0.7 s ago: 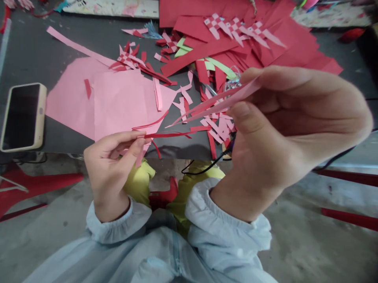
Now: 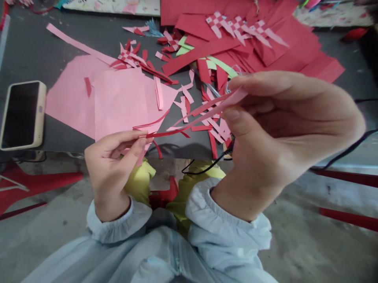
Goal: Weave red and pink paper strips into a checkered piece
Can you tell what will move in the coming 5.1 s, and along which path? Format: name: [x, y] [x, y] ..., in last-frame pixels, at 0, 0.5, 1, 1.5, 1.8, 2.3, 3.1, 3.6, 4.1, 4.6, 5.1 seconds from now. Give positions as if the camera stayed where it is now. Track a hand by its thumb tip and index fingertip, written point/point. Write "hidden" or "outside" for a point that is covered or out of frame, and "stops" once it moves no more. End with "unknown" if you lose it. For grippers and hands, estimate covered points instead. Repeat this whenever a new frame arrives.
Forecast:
folded red paper strip with pink strip woven on: [152, 135] [149, 132] [145, 129] [151, 131] [153, 137] [151, 136] [140, 134] stops
folded pink paper strip: [211, 111] [203, 111] [203, 113] [200, 115] [194, 116] [162, 128] [142, 143] [142, 143] [143, 142] [141, 149] [141, 149]
left hand: [148, 138]/[145, 133] [145, 134]/[142, 131] [136, 132]/[134, 126] [143, 137]/[144, 132] [146, 141]/[148, 134] [145, 139]/[144, 133] [142, 138]/[141, 130] [144, 137]/[143, 131] [143, 136]/[143, 131] [145, 140]/[145, 132] [145, 137]/[142, 133]
right hand: [223, 111]/[243, 80] [214, 114]/[228, 83] [211, 117]/[230, 87] [211, 115]/[226, 85] [214, 121]/[222, 90] [180, 125]/[163, 123] [150, 129]/[147, 138] [150, 132]/[145, 134] [150, 131]/[146, 141] [151, 133]/[146, 142] [153, 132]/[153, 138]

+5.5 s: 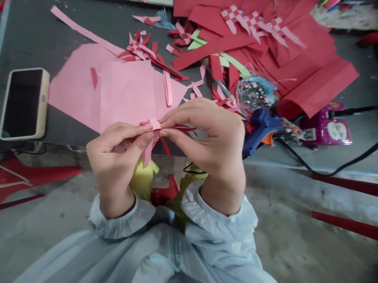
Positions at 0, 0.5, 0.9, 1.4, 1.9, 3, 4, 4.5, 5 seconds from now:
folded red paper strip with pink strip woven on: [151, 130] [153, 131] [154, 130] [157, 123] [165, 124] [139, 113] [128, 110] [127, 109] [139, 113]
folded pink paper strip: [151, 145] [151, 145] [146, 138] [154, 149] [159, 140] [148, 145] [146, 144] [143, 140] [139, 135]
folded red paper strip: [165, 145] [165, 145] [165, 145] [165, 145] [165, 145] [165, 145] [150, 125] [159, 118] [226, 102]
left hand: [154, 132]/[153, 128] [154, 132]/[154, 130] [159, 133]/[155, 130] [163, 140]/[156, 126] [175, 150]/[169, 139] [132, 122]/[130, 124] [123, 119]/[122, 125] [120, 121]/[121, 125] [133, 124]/[133, 123]
right hand: [163, 128]/[161, 135] [163, 128]/[161, 137] [163, 127]/[161, 134] [167, 121]/[165, 128] [172, 121]/[176, 127] [205, 109]/[201, 110] [148, 125]/[148, 128] [158, 117]/[153, 122] [219, 105]/[227, 99]

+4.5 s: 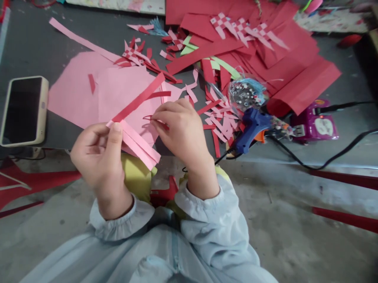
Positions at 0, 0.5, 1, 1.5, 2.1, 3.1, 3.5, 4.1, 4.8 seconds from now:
folded red paper strip with pink strip woven on: [124, 113] [135, 116] [149, 125] [152, 126] [153, 132] stops
folded pink paper strip: [141, 141] [136, 137] [145, 137] [145, 140] [149, 145] hidden hidden hidden hidden
folded red paper strip: [155, 120] [211, 104] [219, 109] [222, 104] [253, 108] [245, 105] [243, 105] [242, 105] [249, 104]
left hand: [118, 124]/[119, 128] [131, 127]/[130, 126] [143, 131]/[149, 128] [145, 131]/[151, 130] [151, 134]/[157, 135] [144, 135]/[150, 130] [143, 134]/[152, 131] stops
right hand: [154, 119]/[150, 125] [208, 107]/[214, 102] [217, 120]/[220, 108] [222, 112]/[227, 98] [249, 119]/[243, 118] unknown

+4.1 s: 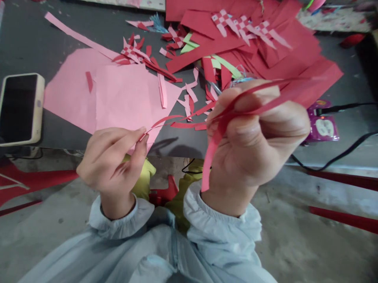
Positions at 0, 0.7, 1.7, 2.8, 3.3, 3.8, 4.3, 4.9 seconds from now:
folded red paper strip with pink strip woven on: [151, 130] [150, 131] [152, 133] [141, 127] [135, 124] [133, 124] [134, 124] [131, 118]
folded red paper strip: hidden hidden hidden hidden hidden [160, 121] [161, 124] [222, 97]
left hand: [143, 135]/[151, 130] [143, 135]/[151, 133] [144, 139]/[153, 135] [137, 131]/[137, 132] [131, 133]/[131, 135] [128, 134]/[131, 134] [131, 130]/[130, 133] [126, 125]/[124, 125]

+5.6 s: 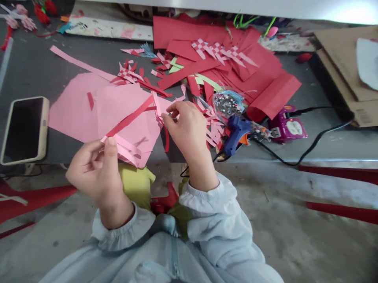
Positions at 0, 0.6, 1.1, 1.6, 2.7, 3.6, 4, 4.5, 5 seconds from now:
folded red paper strip with pink strip woven on: [118, 128] [106, 133] [105, 134] [107, 133] [139, 137] [145, 137] stops
folded pink paper strip: [127, 145] [116, 148] [116, 148] [117, 147] [138, 150] [144, 150] stops
folded pink paper strip: [157, 106] [154, 109] [154, 108] [159, 109] [197, 123] [217, 117] [215, 118] [216, 118] [191, 136]
left hand: [114, 139]/[109, 139] [103, 142]/[100, 147] [103, 142]/[100, 147] [105, 140]/[102, 145] [133, 143]/[136, 140] [138, 143]/[143, 141] [137, 142]/[144, 142] [138, 143]/[143, 141] [140, 144]/[143, 141]
right hand: [165, 115]/[166, 114] [156, 116]/[157, 117] [165, 114]/[161, 111] [174, 107]/[168, 105] [199, 124]/[221, 118] [216, 118]/[237, 109] [215, 116]/[236, 113] [215, 114]/[235, 112] [179, 139]/[181, 117]

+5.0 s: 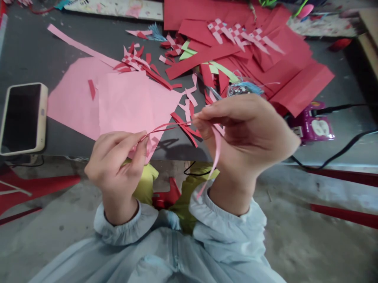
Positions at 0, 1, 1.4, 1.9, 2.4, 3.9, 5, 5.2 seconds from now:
folded red paper strip with pink strip woven on: [151, 133] [143, 132] [143, 131] [145, 134] [149, 136] [153, 130] stops
folded pink paper strip: [149, 146] [144, 145] [144, 145] [147, 145] [150, 147] [152, 146] [150, 155] [150, 155]
folded pink paper strip: [213, 134] [165, 135] [163, 137] [158, 139] [156, 142] [159, 149] stops
left hand: [144, 138]/[148, 135] [135, 138]/[139, 133] [137, 138]/[139, 132] [141, 142]/[144, 134] [147, 142]/[150, 134] [164, 139]/[162, 145] [161, 138]/[163, 146] [160, 138]/[162, 145]
right hand: [190, 135]/[195, 109] [177, 131]/[160, 130] [166, 132]/[166, 126] [168, 129]/[164, 131] [165, 132]/[161, 135] [158, 130]/[159, 126] [161, 128]/[164, 130] [163, 126]/[166, 130]

